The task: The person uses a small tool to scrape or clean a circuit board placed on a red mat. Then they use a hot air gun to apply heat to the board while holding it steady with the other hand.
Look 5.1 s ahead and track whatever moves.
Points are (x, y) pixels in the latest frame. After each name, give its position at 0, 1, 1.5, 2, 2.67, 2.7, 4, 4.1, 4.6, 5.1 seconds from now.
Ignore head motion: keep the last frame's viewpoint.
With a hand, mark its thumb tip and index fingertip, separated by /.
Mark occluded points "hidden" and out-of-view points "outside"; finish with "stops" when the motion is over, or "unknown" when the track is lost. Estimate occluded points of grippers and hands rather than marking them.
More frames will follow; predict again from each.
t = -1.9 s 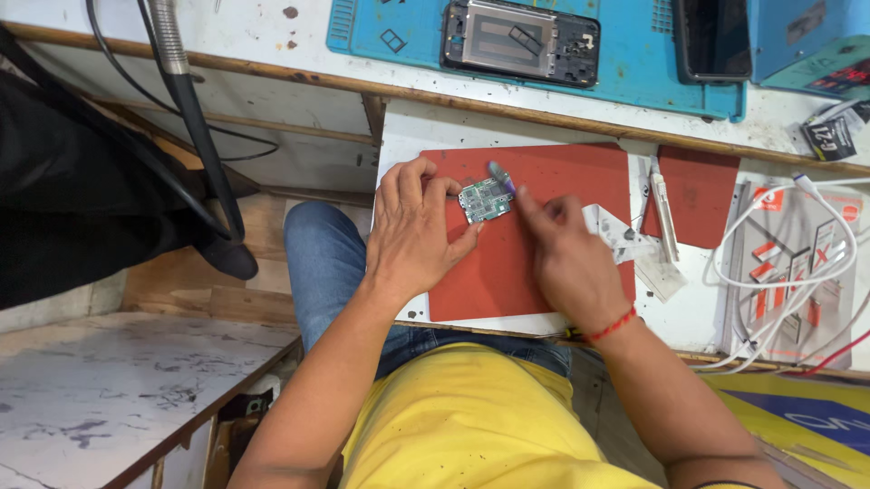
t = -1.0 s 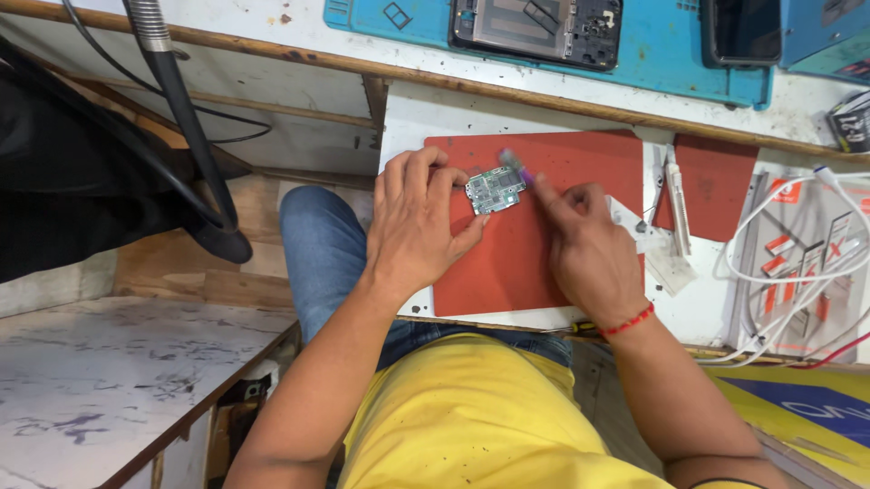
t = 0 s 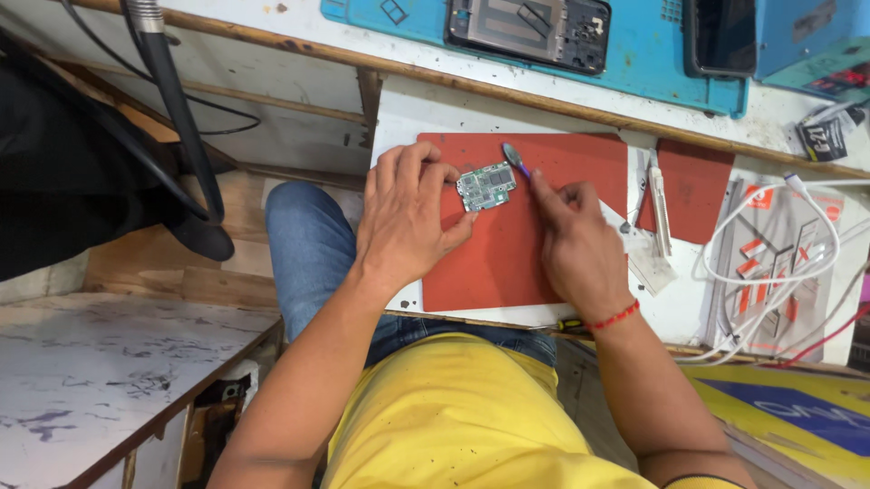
purple and teal toothbrush: (523, 170) (503, 186) (487, 205) (482, 215) (513, 184) (511, 188) (510, 188) (477, 222) stops
right hand: (556, 226)/(535, 182) (546, 246)/(516, 197) (536, 252)/(496, 203) (527, 264)/(487, 217) (543, 246)/(512, 202) (546, 242)/(516, 198) (546, 241)/(521, 197) (529, 265)/(489, 219) (526, 261)/(489, 217) (526, 256)/(492, 219)

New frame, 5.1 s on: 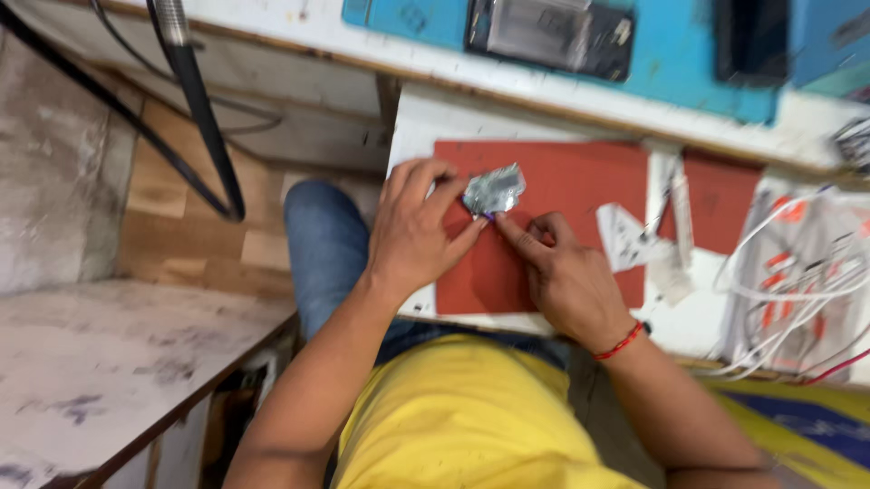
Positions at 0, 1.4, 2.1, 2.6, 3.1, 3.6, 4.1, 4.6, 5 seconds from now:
purple and teal toothbrush: (488, 215) (523, 179) (517, 178) (512, 183) (512, 174) (484, 193) (516, 174) (507, 179) (521, 167)
right hand: (537, 252)/(503, 215) (558, 232)/(532, 188) (554, 229)/(529, 189) (555, 234)/(526, 193) (551, 224)/(524, 183) (526, 241)/(494, 192) (554, 225)/(525, 177) (550, 242)/(513, 188) (557, 227)/(528, 174)

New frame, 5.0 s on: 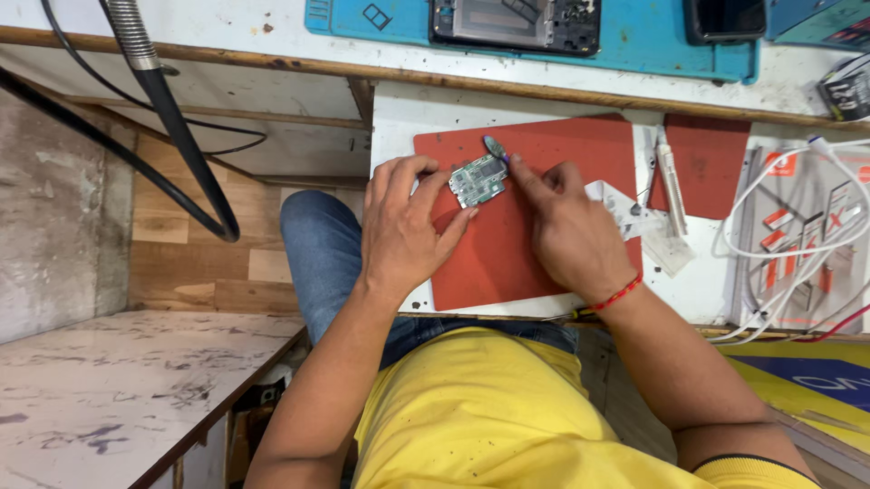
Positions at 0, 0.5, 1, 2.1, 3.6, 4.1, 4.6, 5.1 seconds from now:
purple and teal toothbrush: (504, 158) (508, 166) (491, 156) (499, 178) (480, 170) (487, 167) (485, 152) (489, 146)
small green circuit board: (478, 179) (477, 180) (474, 177) (482, 183) (464, 178) (461, 184) (459, 177) (460, 164)
left hand: (471, 215)/(450, 177) (469, 212)/(448, 174) (470, 213)/(448, 175) (470, 217)/(453, 182) (456, 207)/(433, 168) (446, 219)/(427, 182) (448, 207)/(423, 170) (452, 198)/(429, 162)
right hand: (546, 214)/(512, 164) (551, 218)/(518, 173) (543, 222)/(508, 173) (545, 222)/(503, 180) (533, 206)/(490, 171) (538, 204)/(496, 172) (529, 196)/(495, 156) (526, 195)/(499, 154)

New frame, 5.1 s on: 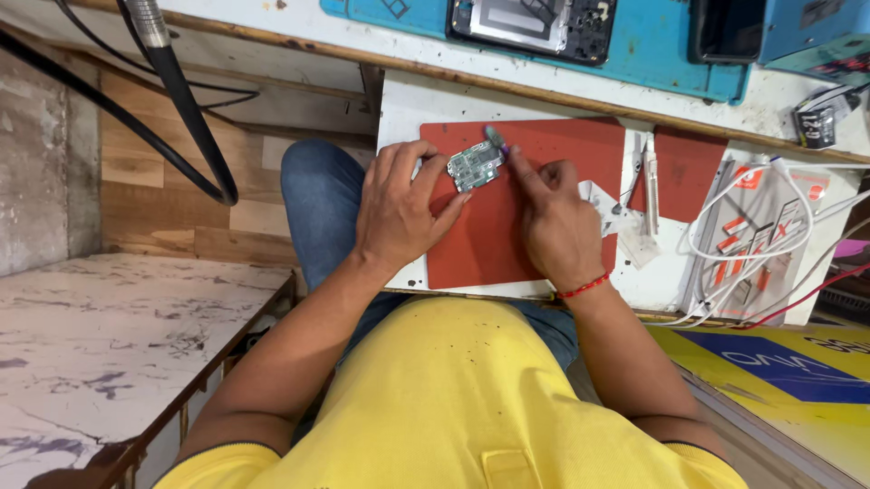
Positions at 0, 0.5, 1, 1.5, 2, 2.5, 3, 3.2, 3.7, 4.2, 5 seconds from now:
purple and teal toothbrush: (503, 148) (500, 153) (491, 158) (505, 164) (484, 145) (487, 157) (483, 164) (502, 141) (491, 150) (493, 204) (515, 171)
small green circuit board: (476, 166) (473, 173) (470, 175) (472, 176) (466, 170) (473, 171) (471, 167) (468, 164) (463, 165) (493, 187) (493, 177)
left hand: (463, 198)/(446, 161) (461, 205)/(444, 168) (460, 208)/(442, 172) (463, 212)/(438, 174) (460, 206)/(436, 172) (461, 207)/(438, 174) (459, 204)/(439, 172) (457, 202)/(439, 171) (458, 201)/(438, 166) (483, 215)/(463, 181) (477, 209)/(467, 172)
right hand: (533, 199)/(513, 157) (535, 204)/(507, 160) (530, 210)/(503, 174) (539, 223)/(518, 172) (520, 211)/(491, 164) (529, 213)/(499, 171) (524, 214)/(493, 177) (538, 196)/(514, 152) (528, 206)/(500, 166) (530, 245)/(501, 210) (551, 221)/(527, 181)

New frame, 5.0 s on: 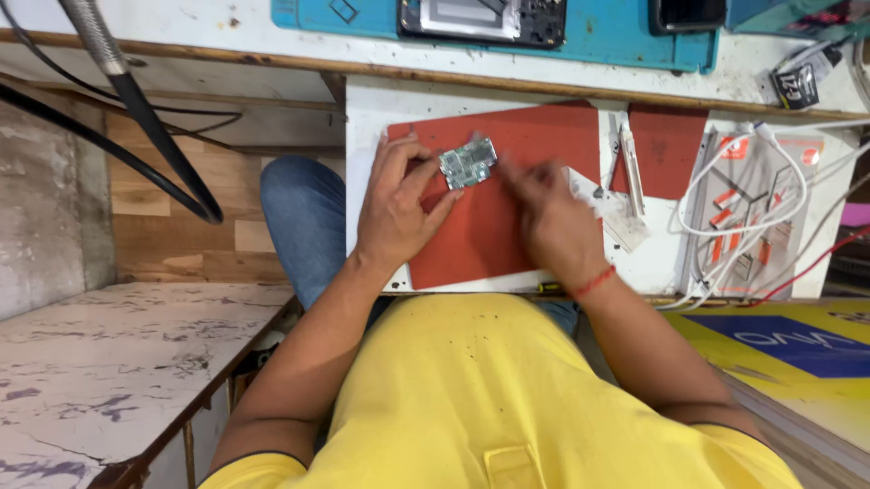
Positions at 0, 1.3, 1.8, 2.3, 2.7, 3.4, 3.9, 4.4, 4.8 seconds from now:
purple and teal toothbrush: (491, 155) (496, 145) (492, 140) (500, 140) (471, 190) (468, 174) (472, 182) (480, 172) (501, 142)
left hand: (456, 197)/(441, 160) (458, 199)/(439, 162) (459, 194)/(440, 156) (457, 197)/(440, 159) (456, 195)/(439, 154) (455, 195)/(436, 148) (455, 192)/(435, 142) (455, 196)/(440, 156) (461, 195)/(442, 157)
right hand: (533, 202)/(504, 164) (530, 198)/(505, 160) (529, 191)/(501, 152) (533, 194)/(509, 154) (513, 217)/(479, 184) (511, 206)/(475, 169) (515, 217)/(471, 174) (524, 226)/(490, 190) (538, 201)/(515, 155)

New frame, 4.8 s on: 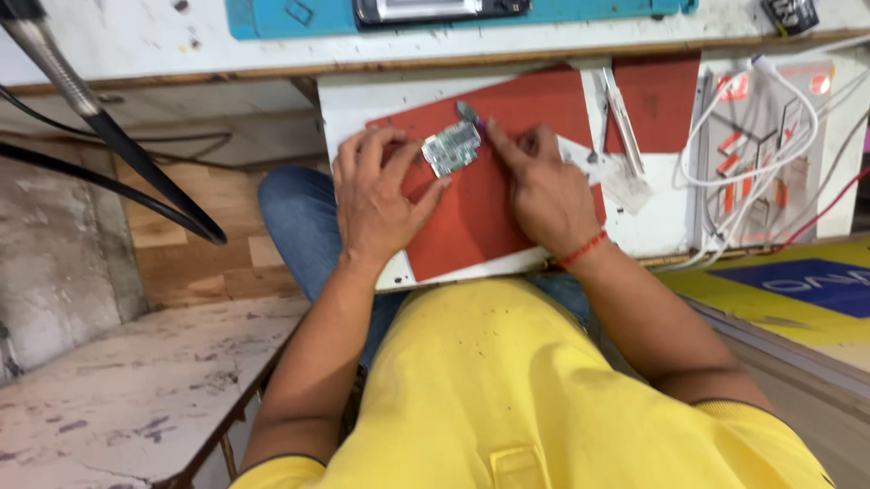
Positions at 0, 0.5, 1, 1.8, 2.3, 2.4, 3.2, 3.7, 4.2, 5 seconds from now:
purple and teal toothbrush: (480, 124) (487, 125) (462, 149) (462, 172) (440, 177) (455, 129) (451, 154) (450, 154) (478, 120) (574, 142)
small green circuit board: (451, 148) (450, 147) (442, 147) (441, 161) (443, 150) (434, 149) (439, 142) (441, 148) (439, 145) (448, 173)
right hand: (526, 179)/(496, 135) (528, 179)/(499, 138) (508, 199)/(473, 158) (509, 197)/(462, 156) (502, 196)/(450, 163) (501, 175)/(467, 141) (503, 188)/(457, 159) (498, 186)/(456, 153) (514, 156)/(492, 125) (516, 218)/(520, 180)

